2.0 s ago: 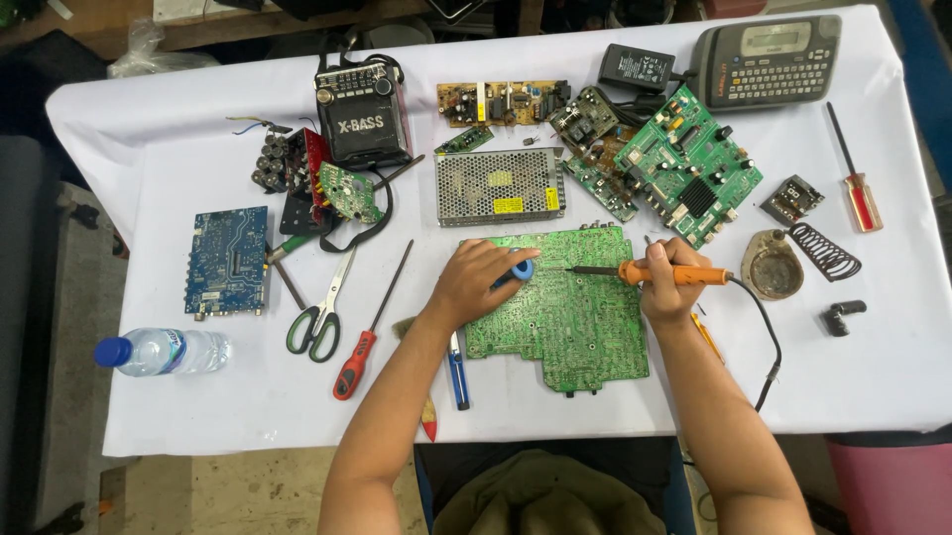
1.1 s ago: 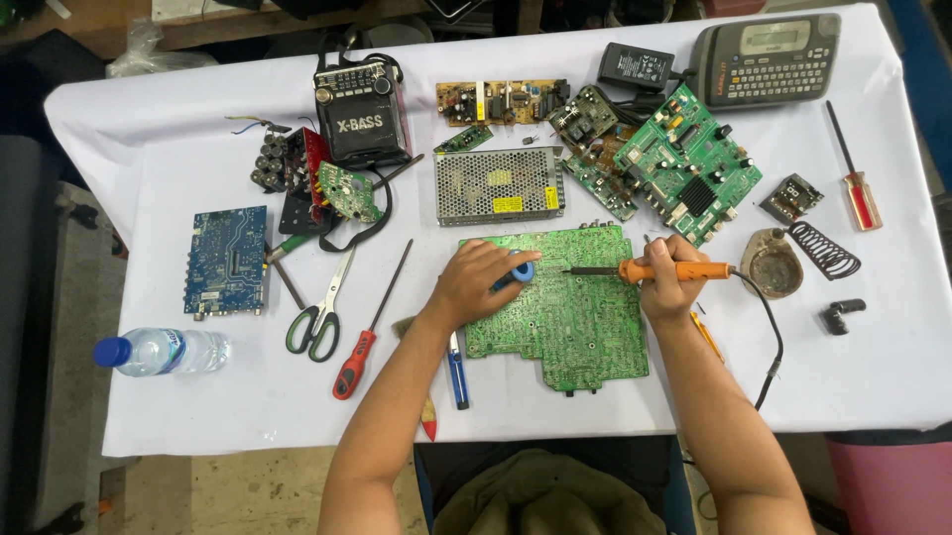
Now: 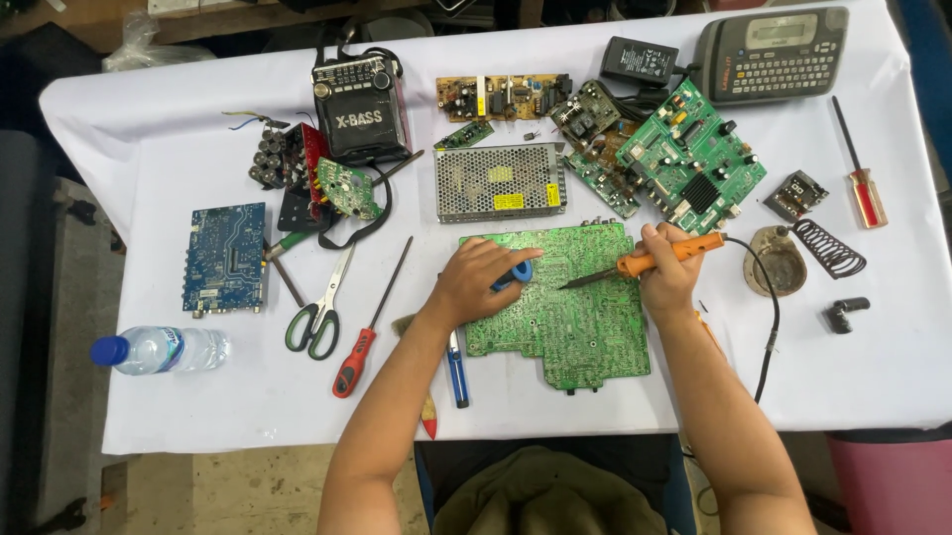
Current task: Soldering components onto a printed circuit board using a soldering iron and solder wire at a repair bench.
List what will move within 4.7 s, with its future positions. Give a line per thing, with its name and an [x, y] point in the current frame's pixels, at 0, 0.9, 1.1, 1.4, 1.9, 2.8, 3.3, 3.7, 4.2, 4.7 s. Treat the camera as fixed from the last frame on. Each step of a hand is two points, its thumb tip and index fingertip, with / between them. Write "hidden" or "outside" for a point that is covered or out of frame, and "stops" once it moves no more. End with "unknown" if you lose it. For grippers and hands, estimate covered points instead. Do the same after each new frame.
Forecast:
right hand: [648, 227]/[651, 258] [645, 216]/[640, 242] [643, 216]/[638, 243] [642, 215]/[637, 242] [644, 216]/[638, 242] [643, 216]/[634, 243] [649, 215]/[638, 245] [667, 214]/[653, 246] [656, 214]/[644, 244] [647, 216]/[635, 243]

